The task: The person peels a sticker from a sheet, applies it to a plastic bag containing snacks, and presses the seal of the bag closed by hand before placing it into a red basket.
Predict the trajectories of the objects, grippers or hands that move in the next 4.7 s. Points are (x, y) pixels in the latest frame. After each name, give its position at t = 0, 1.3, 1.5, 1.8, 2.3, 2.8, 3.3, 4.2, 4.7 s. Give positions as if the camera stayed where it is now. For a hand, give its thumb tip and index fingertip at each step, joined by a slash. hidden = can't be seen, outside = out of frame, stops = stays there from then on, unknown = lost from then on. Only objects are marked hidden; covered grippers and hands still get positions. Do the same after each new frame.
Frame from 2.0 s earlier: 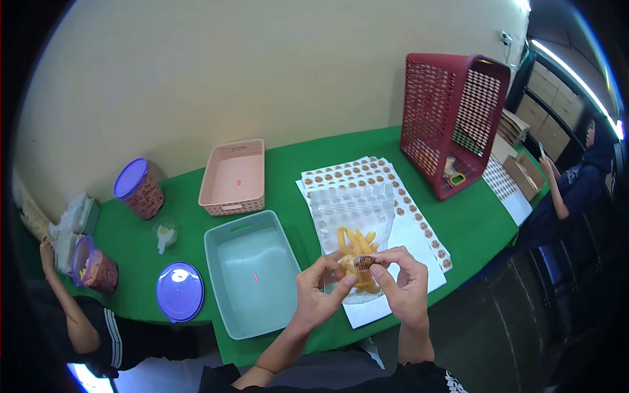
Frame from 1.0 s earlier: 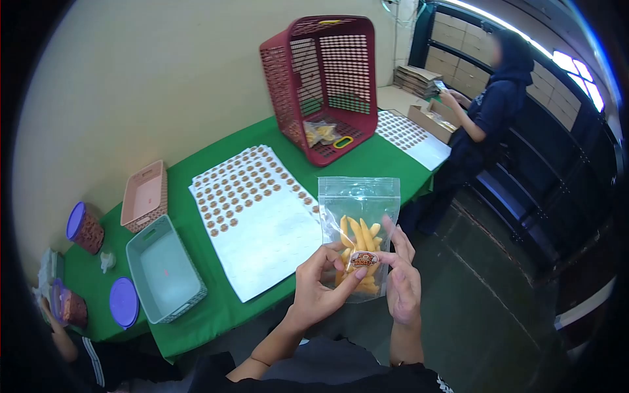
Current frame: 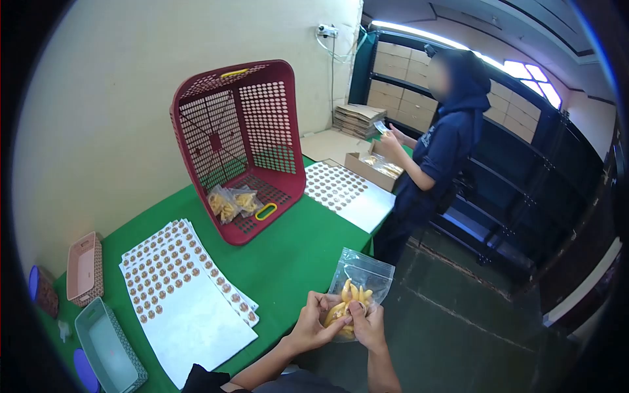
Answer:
clear zip bag of yellow snack sticks: (356, 294) (246, 299) (253, 302) (268, 300) (270, 287) (239, 302) (210, 301) (194, 302) (191, 293)
round brown logo sticker: (354, 309) hidden hidden hidden hidden (248, 307) hidden hidden hidden
left hand: (351, 320)/(327, 306) (224, 294)/(226, 292) (240, 298)/(238, 297) (254, 294)/(255, 292) (265, 284)/(263, 283) (231, 298)/(230, 298) (201, 306)/(194, 300) (188, 295)/(190, 296) (181, 286)/(179, 289)
right hand: (351, 302)/(347, 295) (248, 305)/(250, 301) (258, 306)/(256, 301) (274, 304)/(268, 301) (267, 276)/(255, 283) (236, 290)/(235, 288) (218, 291)/(219, 290) (195, 295)/(195, 295) (197, 278)/(195, 281)

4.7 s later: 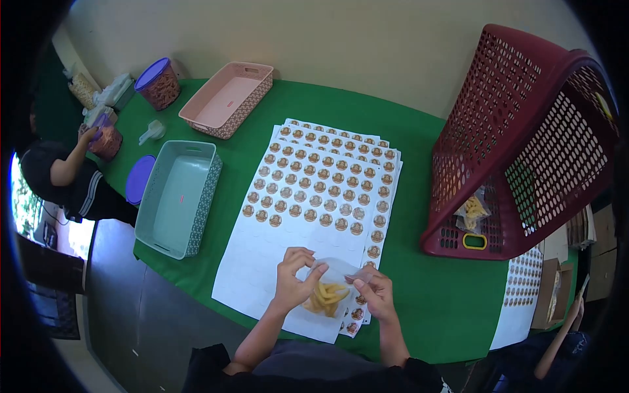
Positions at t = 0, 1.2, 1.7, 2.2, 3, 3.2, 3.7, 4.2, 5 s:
clear zip bag of yellow snack sticks: (328, 290) (335, 334) (360, 364) outside (373, 367) (394, 347) (367, 347) (371, 340) (364, 359)
round brown logo sticker: hidden hidden hidden hidden hidden hidden (365, 330) (365, 326) (356, 350)
left hand: (326, 269)/(319, 269) (334, 318)/(324, 318) (347, 367)/(322, 306) (348, 349)/(344, 348) (355, 347)/(353, 331) (363, 335)/(349, 301) (355, 326)/(355, 303) (362, 336)/(359, 311) (342, 323)/(349, 320)
right hand: (354, 282)/(348, 278) (353, 316)/(358, 316) (378, 344)/(372, 324) (356, 353)/(354, 347) (371, 367)/(378, 336) (378, 338)/(389, 323) (376, 335)/(391, 320) (369, 326)/(368, 323) (364, 327)/(355, 325)

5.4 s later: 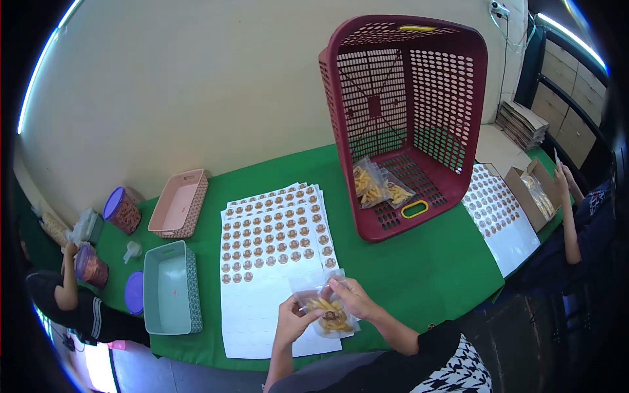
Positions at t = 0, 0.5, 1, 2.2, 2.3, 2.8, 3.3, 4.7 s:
clear zip bag of yellow snack sticks: (325, 305) (349, 263) (404, 186) (417, 196) stops
left hand: (312, 301)/(313, 297) (308, 303)/(308, 297) (220, 337)/(220, 335) (246, 335)/(230, 335) stops
right hand: (331, 282)/(323, 296) (357, 285)/(353, 266) (413, 186)/(425, 177) (252, 290)/(249, 275) (252, 289)/(248, 278) (254, 291)/(250, 283) stops

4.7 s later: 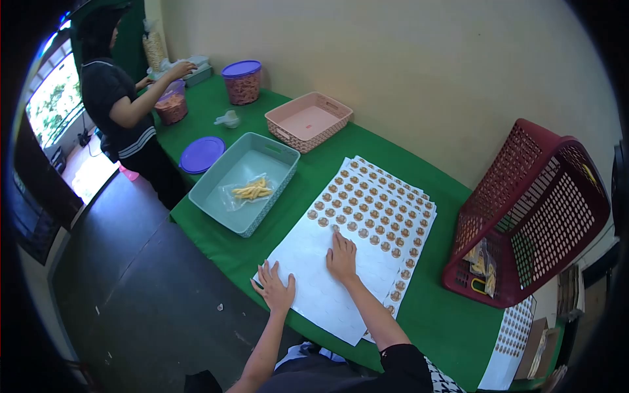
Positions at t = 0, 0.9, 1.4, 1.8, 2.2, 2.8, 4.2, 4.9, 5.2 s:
clear zip bag of yellow snack sticks: (248, 192) (248, 192) (251, 187) (252, 166) (381, 232) (466, 358) (468, 322) stops
round brown logo sticker: (334, 229) (334, 229) (337, 230) (365, 288) (394, 361) outside (458, 334) stops
left hand: (290, 278)/(274, 265) (225, 234)/(228, 229) (244, 187)/(250, 190) (251, 181)/(242, 171) (364, 247)/(359, 215) (459, 362)/(465, 336) (460, 325)/(462, 317) stops
right hand: (330, 252)/(337, 234) (331, 252)/(340, 231) (331, 250)/(342, 232) (356, 294)/(368, 296) (394, 364)/(400, 375) outside (460, 343)/(468, 341) stops

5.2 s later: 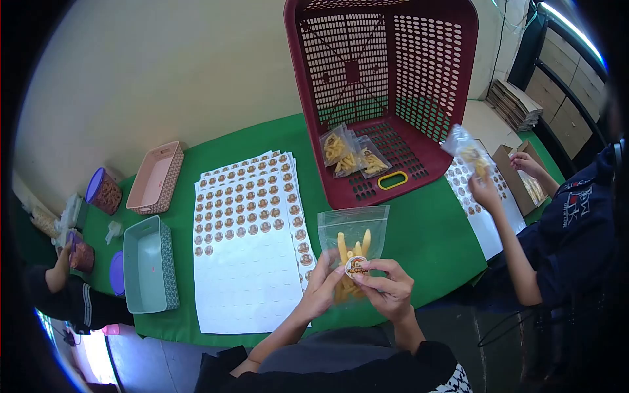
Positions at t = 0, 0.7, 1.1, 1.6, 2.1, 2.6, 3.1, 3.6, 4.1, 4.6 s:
clear zip bag of yellow snack sticks: (353, 253) (351, 253) (358, 252) (354, 254) (347, 252) (356, 266) (349, 277) (345, 278) (347, 269) (346, 269)
round brown logo sticker: (358, 267) (358, 265) (356, 263) (354, 261) (352, 259) (351, 274) (348, 284) (340, 285) (344, 280) (343, 276)
left hand: (341, 266)/(344, 251) (350, 269)/(344, 255) (358, 272)/(349, 256) (354, 266)/(350, 254) (342, 260)/(341, 250) (354, 276)/(349, 261) (345, 284)/(340, 284) (334, 287)/(337, 278) (345, 285)/(345, 276) (342, 280)/(342, 274)
right hand: (358, 281)/(357, 276) (359, 283)/(363, 273) (364, 262)/(366, 267) (357, 260)/(364, 271) (352, 249)/(361, 257) (353, 270)/(350, 271) (351, 284)/(351, 289) (341, 286)/(345, 289) (361, 265)/(358, 280) (344, 279)/(341, 264)

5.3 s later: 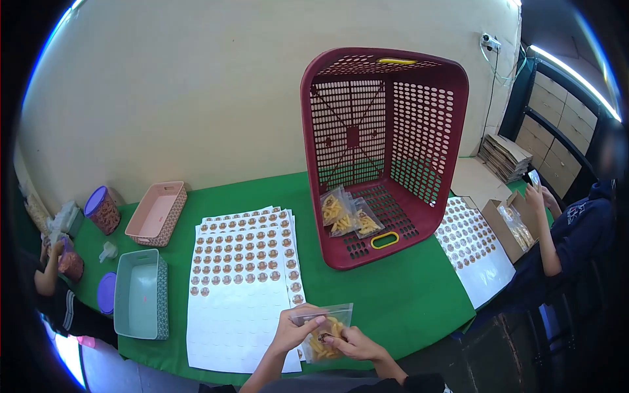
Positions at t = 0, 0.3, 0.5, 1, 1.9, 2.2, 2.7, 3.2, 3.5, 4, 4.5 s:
clear zip bag of yellow snack sticks: (325, 333) (327, 334) (333, 330) (335, 342) (339, 325) (333, 317) (315, 323) (332, 297) (331, 331) (331, 321) (328, 312)
round brown logo sticker: (325, 338) (322, 340) (326, 341) (334, 345) (341, 328) (333, 321) (312, 327) hidden hidden hidden hidden
left hand: (323, 320)/(324, 314) (323, 319)/(325, 318) (332, 322)/(331, 322) (336, 323)/(340, 320) (333, 314)/(330, 312) (321, 306)/(317, 307) (306, 305)/(304, 307) (343, 334)/(323, 293) (322, 311)/(325, 310) (332, 316)/(332, 311) (328, 324)/(326, 322)
right hand: (324, 340)/(325, 337) (324, 344)/(325, 338) (331, 337)/(329, 319) (344, 326)/(333, 314) (345, 309)/(352, 310) (348, 313)/(353, 313) (332, 323)/(337, 324) (344, 317)/(344, 317) (345, 312)/(349, 295) (345, 310)/(345, 306) (349, 309)/(351, 303)

